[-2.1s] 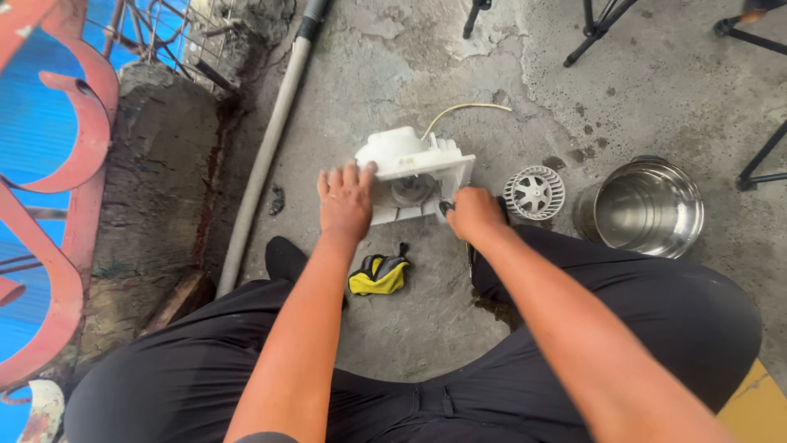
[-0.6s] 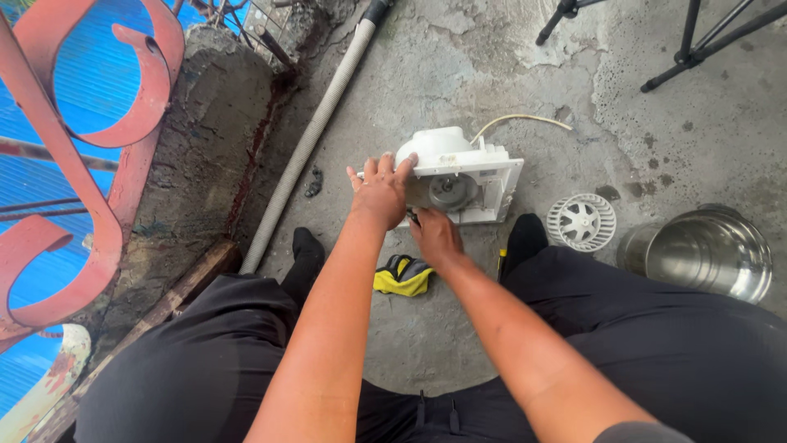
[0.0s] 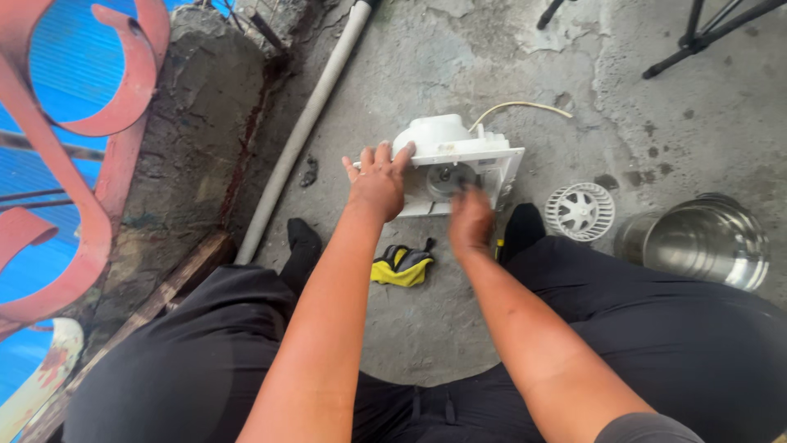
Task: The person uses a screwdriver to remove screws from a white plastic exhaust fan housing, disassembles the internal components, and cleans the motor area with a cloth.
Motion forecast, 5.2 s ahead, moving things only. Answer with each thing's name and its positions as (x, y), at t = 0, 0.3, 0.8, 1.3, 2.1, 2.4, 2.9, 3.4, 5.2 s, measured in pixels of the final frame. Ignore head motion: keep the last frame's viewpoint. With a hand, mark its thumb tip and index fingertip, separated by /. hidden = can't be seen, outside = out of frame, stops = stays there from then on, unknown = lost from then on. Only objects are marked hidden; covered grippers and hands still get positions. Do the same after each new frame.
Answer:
white plastic exhaust fan housing: (449, 169) (453, 169) (456, 163) (455, 167) (455, 170) (458, 167) (396, 174) (153, 219) hidden
small black-handled brush: (467, 185) (451, 213) (454, 193) (467, 190) (446, 191) (452, 190) (423, 169) (162, 191) (78, 376)
left hand: (391, 190)/(412, 146) (392, 187)/(413, 145) (398, 166)/(406, 146) (402, 172)/(412, 153) (403, 173)/(412, 152) (404, 169)/(412, 158) (350, 165)/(349, 146) (66, 266)/(65, 248) unknown
right hand: (453, 201)/(456, 198) (457, 214)/(462, 207) (450, 205)/(455, 197) (461, 198)/(467, 198) (445, 195)/(451, 191) (455, 195)/(463, 194) (421, 173)/(425, 174) (175, 203)/(179, 185) (72, 384)/(72, 365)

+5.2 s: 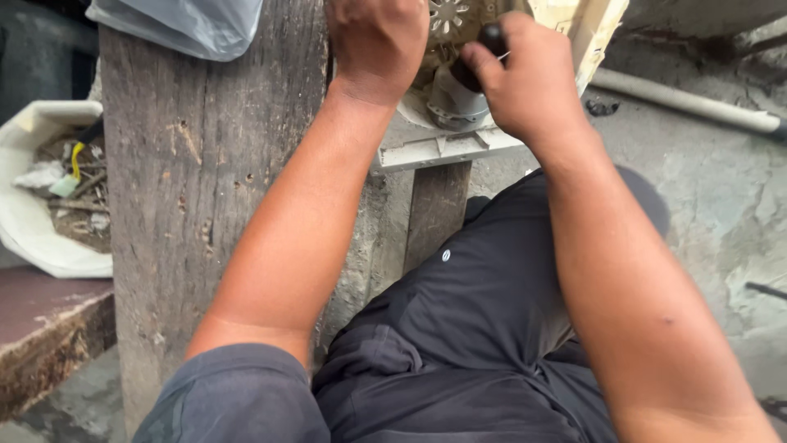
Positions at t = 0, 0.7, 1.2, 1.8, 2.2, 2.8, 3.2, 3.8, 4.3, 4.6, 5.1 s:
white plastic exhaust fan housing: hidden (456, 41) (457, 85) (498, 55) (480, 69) (458, 81) (452, 87) (454, 99) (469, 95) stops
small black-handled brush: (480, 55) (520, 33) (474, 95) (468, 87) (459, 63) (461, 95) (460, 97) (444, 108) (485, 96) (493, 98) (476, 84)
right hand: (470, 51)/(494, 43) (513, 14)/(533, 5) (466, 99)/(482, 86) (457, 88)/(472, 76) (454, 78)/(462, 65) (458, 111)/(466, 88) (459, 111)/(464, 95) (433, 124)/(436, 107) (469, 115)/(472, 98) (489, 106)/(501, 95) (471, 86)/(488, 87)

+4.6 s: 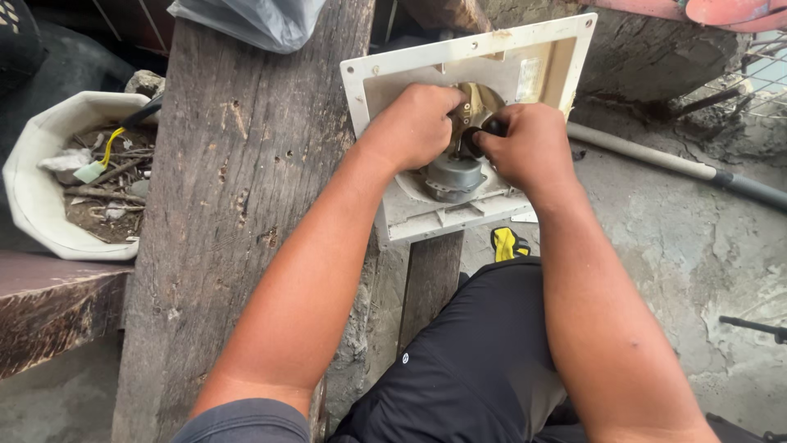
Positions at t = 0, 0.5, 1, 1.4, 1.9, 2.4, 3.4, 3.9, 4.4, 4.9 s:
white plastic exhaust fan housing: (465, 127) (466, 131) (462, 133) (461, 128) (458, 125) (460, 135) (464, 122) (458, 138) (434, 145) (432, 149)
small black-handled brush: (483, 132) (469, 119) (463, 118) (483, 110) (481, 146) (469, 153) (484, 159) (467, 163) (444, 187) hidden
left hand: (443, 116)/(464, 104) (444, 118)/(467, 100) (440, 120)/(466, 100) (430, 137)/(446, 124) (421, 152)/(431, 138) (430, 143)/(431, 143) (444, 128)/(471, 106) (426, 156)/(434, 154) (416, 153)/(412, 151) (408, 203)/(414, 173)
right hand: (480, 140)/(491, 130) (465, 121)/(480, 122) (460, 127)/(468, 126) (476, 108)/(495, 113) (477, 155)/(489, 141) (472, 158)/(490, 152) (474, 171)/(485, 162) (465, 177)/(469, 168) (447, 201)/(448, 187) (465, 175)/(465, 173)

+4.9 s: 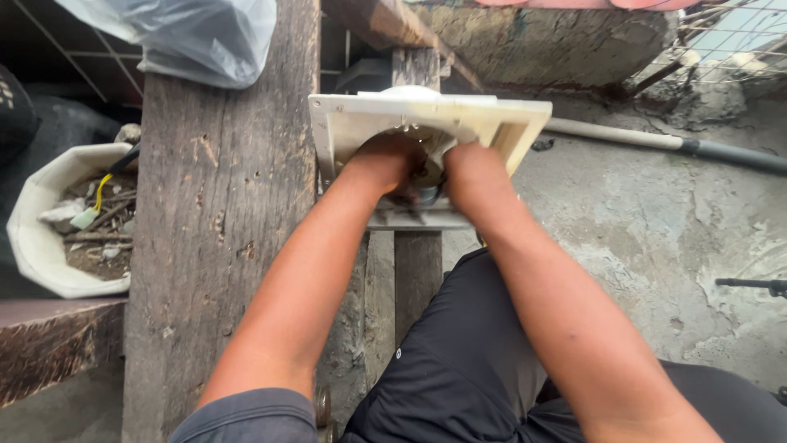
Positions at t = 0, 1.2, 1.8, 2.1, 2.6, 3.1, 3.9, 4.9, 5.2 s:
white plastic exhaust fan housing: (424, 154) (415, 156) (393, 156) (389, 151) (407, 144) (419, 146) stops
small black-handled brush: hidden hidden (383, 147) (382, 142) (381, 152) (391, 174) (394, 148) (412, 144) (417, 143)
left hand: (407, 206)/(411, 178) (416, 159)/(426, 154) (401, 154)/(377, 149) (400, 158)/(373, 147) (389, 155)/(377, 144) (397, 173)/(394, 165) (397, 154)/(395, 146) (402, 155)/(404, 144) (419, 149)/(398, 146)
right hand: (458, 174)/(458, 172) (436, 157)/(428, 149) (467, 156)/(449, 146) (437, 122)/(430, 118) (447, 184)/(420, 153) (461, 192)/(419, 168) stops

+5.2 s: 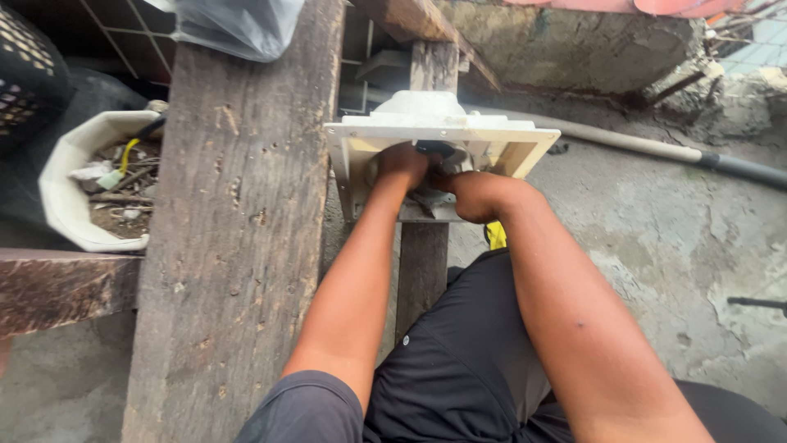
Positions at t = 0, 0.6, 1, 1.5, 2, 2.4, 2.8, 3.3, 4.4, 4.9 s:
white plastic exhaust fan housing: (433, 156) (432, 159) (426, 159) (426, 161) (440, 159) (439, 158) (442, 157) (448, 151) (446, 160) (426, 166)
small black-handled brush: (430, 149) (407, 166) (408, 162) (411, 175) (422, 183) (430, 200) hidden hidden (437, 192) (441, 180)
left hand: (432, 156)/(412, 151) (401, 178)/(406, 159) (410, 161)/(400, 148) (395, 197)/(396, 178) (386, 211)/(392, 199) (383, 203)/(392, 197) (384, 206)/(393, 200) (390, 204)/(395, 199) (391, 204)/(391, 200) (418, 122)/(406, 109)
right hand: (476, 204)/(429, 178) (474, 204)/(429, 181) (464, 196)/(429, 174) (412, 184)/(412, 174) (426, 189)/(425, 173) (430, 204)/(427, 191) (396, 171)/(387, 150) (405, 163)/(412, 150) (439, 199)/(444, 183) (443, 189)/(442, 167)

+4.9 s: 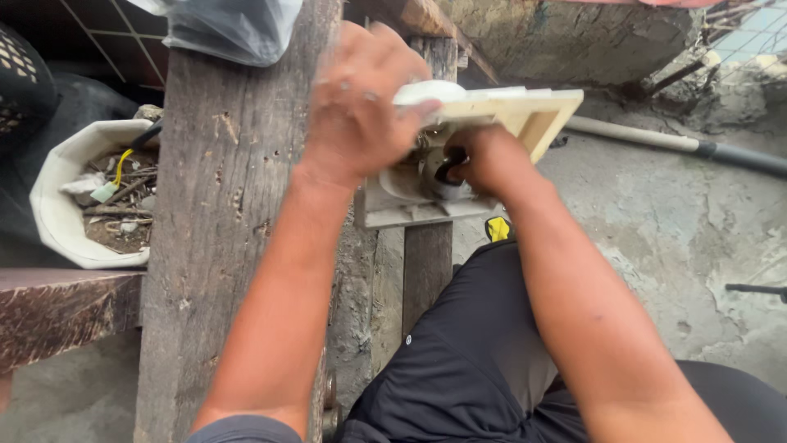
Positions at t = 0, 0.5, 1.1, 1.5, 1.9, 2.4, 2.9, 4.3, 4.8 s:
white plastic exhaust fan housing: (449, 154) (454, 125) (460, 118) (452, 124) (455, 123) (460, 120) (463, 121) (472, 109) (482, 108)
small black-handled brush: (450, 166) (452, 119) (415, 108) (399, 115) (414, 105) (410, 135) (411, 101) hidden hidden
left hand: (438, 106)/(426, 92) (386, 48)/(359, 59) (381, 40)/(359, 56) (367, 47)/(354, 47) (372, 44)/(360, 47) (378, 33)/(368, 37) (376, 41)/(363, 43) (393, 81)/(435, 13) (428, 53)/(436, 23)
right hand: (452, 175)/(451, 152) (451, 126)/(462, 117) (421, 120)/(420, 110) (400, 127)/(407, 124) (419, 121)/(424, 116) (415, 145)/(422, 136) (406, 107)/(406, 96) (451, 93)/(456, 91) (428, 86)/(434, 93)

